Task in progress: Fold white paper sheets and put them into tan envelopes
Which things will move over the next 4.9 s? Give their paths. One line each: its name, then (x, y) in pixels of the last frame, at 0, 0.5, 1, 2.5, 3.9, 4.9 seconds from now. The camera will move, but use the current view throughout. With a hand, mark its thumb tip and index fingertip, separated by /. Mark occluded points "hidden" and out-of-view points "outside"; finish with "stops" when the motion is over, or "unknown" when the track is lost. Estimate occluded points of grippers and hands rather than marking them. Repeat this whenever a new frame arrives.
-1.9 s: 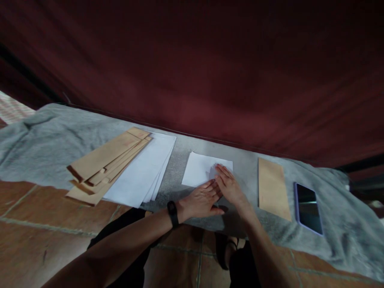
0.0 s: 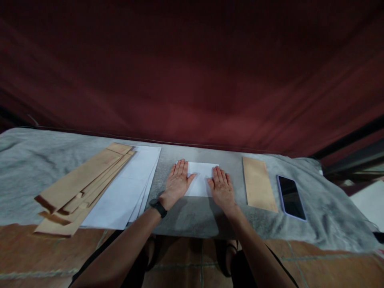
left hand: (194, 175)/(187, 162) (186, 171)/(180, 162) (203, 181)/(205, 168) (187, 174)/(183, 164) (209, 200)/(206, 180) (207, 197)/(202, 178)
right hand: (211, 180)/(214, 169) (218, 180)/(221, 170) (204, 175)/(203, 167) (217, 179)/(220, 169) (215, 183)/(220, 172) (219, 181)/(221, 180)

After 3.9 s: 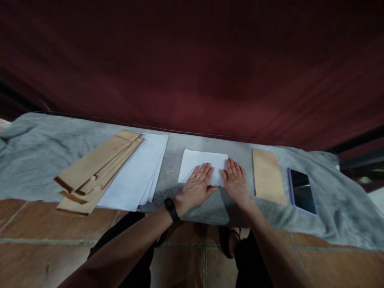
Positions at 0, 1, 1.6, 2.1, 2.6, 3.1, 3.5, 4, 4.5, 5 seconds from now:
folded white paper sheet: (204, 168) (205, 168) (206, 160) (210, 155) (200, 171) (201, 174) (201, 180) (204, 177) (207, 169) (208, 170)
left hand: (216, 189)/(213, 170) (214, 186)/(210, 167) (212, 180)/(213, 160) (196, 148)/(196, 143) (200, 149)/(201, 147) (203, 162)/(203, 157) (204, 162)/(204, 155) (203, 159)/(205, 148) (215, 180)/(211, 166) (206, 180)/(210, 166)
right hand: (223, 173)/(227, 162) (226, 171)/(228, 171) (228, 164)/(231, 166) (226, 177)/(223, 177) (210, 197)/(204, 198) (199, 201)/(197, 198) (205, 191)/(200, 183) (226, 169)/(224, 172) (230, 170)/(227, 167) (208, 177)/(206, 166)

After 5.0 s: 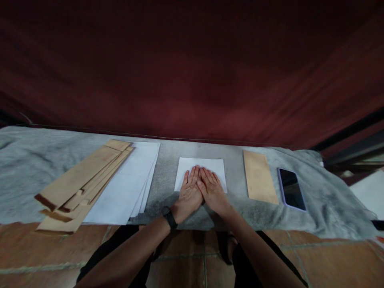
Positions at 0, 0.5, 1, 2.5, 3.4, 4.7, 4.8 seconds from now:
left hand: (200, 186)/(203, 171) (196, 179)/(190, 166) (190, 176)/(185, 164) (198, 172)/(200, 161) (192, 170)/(188, 159) (184, 165)/(175, 154) (188, 166)/(181, 154)
right hand: (201, 183)/(199, 171) (208, 181)/(212, 168) (215, 179)/(220, 167) (200, 172)/(202, 162) (207, 171)/(210, 161) (222, 171)/(229, 161) (221, 170)/(228, 159)

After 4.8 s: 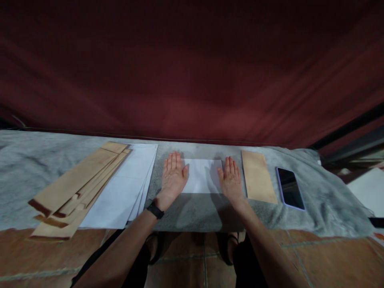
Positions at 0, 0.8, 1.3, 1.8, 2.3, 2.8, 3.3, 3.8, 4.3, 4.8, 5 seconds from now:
folded white paper sheet: (199, 176) (199, 176) (199, 176) (199, 176) (199, 178) (191, 176) (194, 163) (201, 166) (201, 169) stops
left hand: (186, 168)/(179, 155) (199, 185)/(199, 171) (192, 178)/(188, 166) (185, 171)/(180, 161) (184, 167)/(184, 159) (175, 166)/(172, 168) (173, 162)/(177, 164) (186, 170)/(184, 174) (186, 171)/(184, 170) (202, 183)/(201, 170) (203, 188)/(203, 173)
right hand: (219, 171)/(226, 159) (205, 182)/(207, 170) (208, 180)/(212, 168) (215, 177)/(220, 165) (218, 176)/(221, 166) (216, 178)/(213, 166) (210, 175)/(205, 176) (215, 175)/(217, 176) (213, 177)/(211, 166) (205, 186)/(203, 173) (206, 185)/(206, 172)

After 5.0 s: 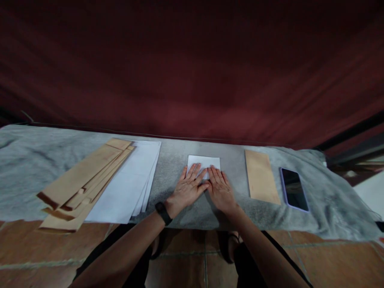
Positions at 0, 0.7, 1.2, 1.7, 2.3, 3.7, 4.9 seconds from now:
left hand: (207, 186)/(206, 171) (204, 185)/(195, 167) (202, 182)/(194, 165) (205, 180)/(208, 168) (201, 172)/(203, 161) (199, 170)/(193, 158) (206, 173)/(206, 162)
right hand: (209, 183)/(209, 170) (214, 181)/(219, 168) (216, 179)/(221, 167) (204, 175)/(205, 164) (205, 172)/(206, 162) (212, 170)/(219, 159) (209, 175)/(207, 163)

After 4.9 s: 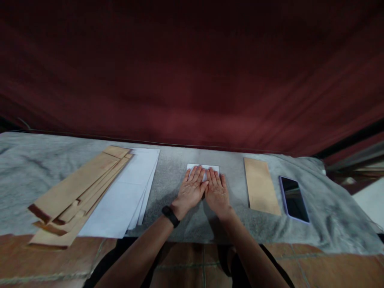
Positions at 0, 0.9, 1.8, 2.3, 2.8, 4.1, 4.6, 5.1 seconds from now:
left hand: (205, 183)/(205, 171) (201, 183)/(199, 169) (201, 186)/(204, 172) (202, 186)/(204, 173) (202, 183)/(201, 171) (198, 180)/(195, 167) (192, 176)/(191, 166) (192, 173)/(192, 166)
right hand: (208, 185)/(206, 172) (208, 183)/(216, 171) (205, 183)/(204, 172) (206, 182)/(206, 171) (210, 181)/(214, 169) (219, 181)/(219, 170) stops

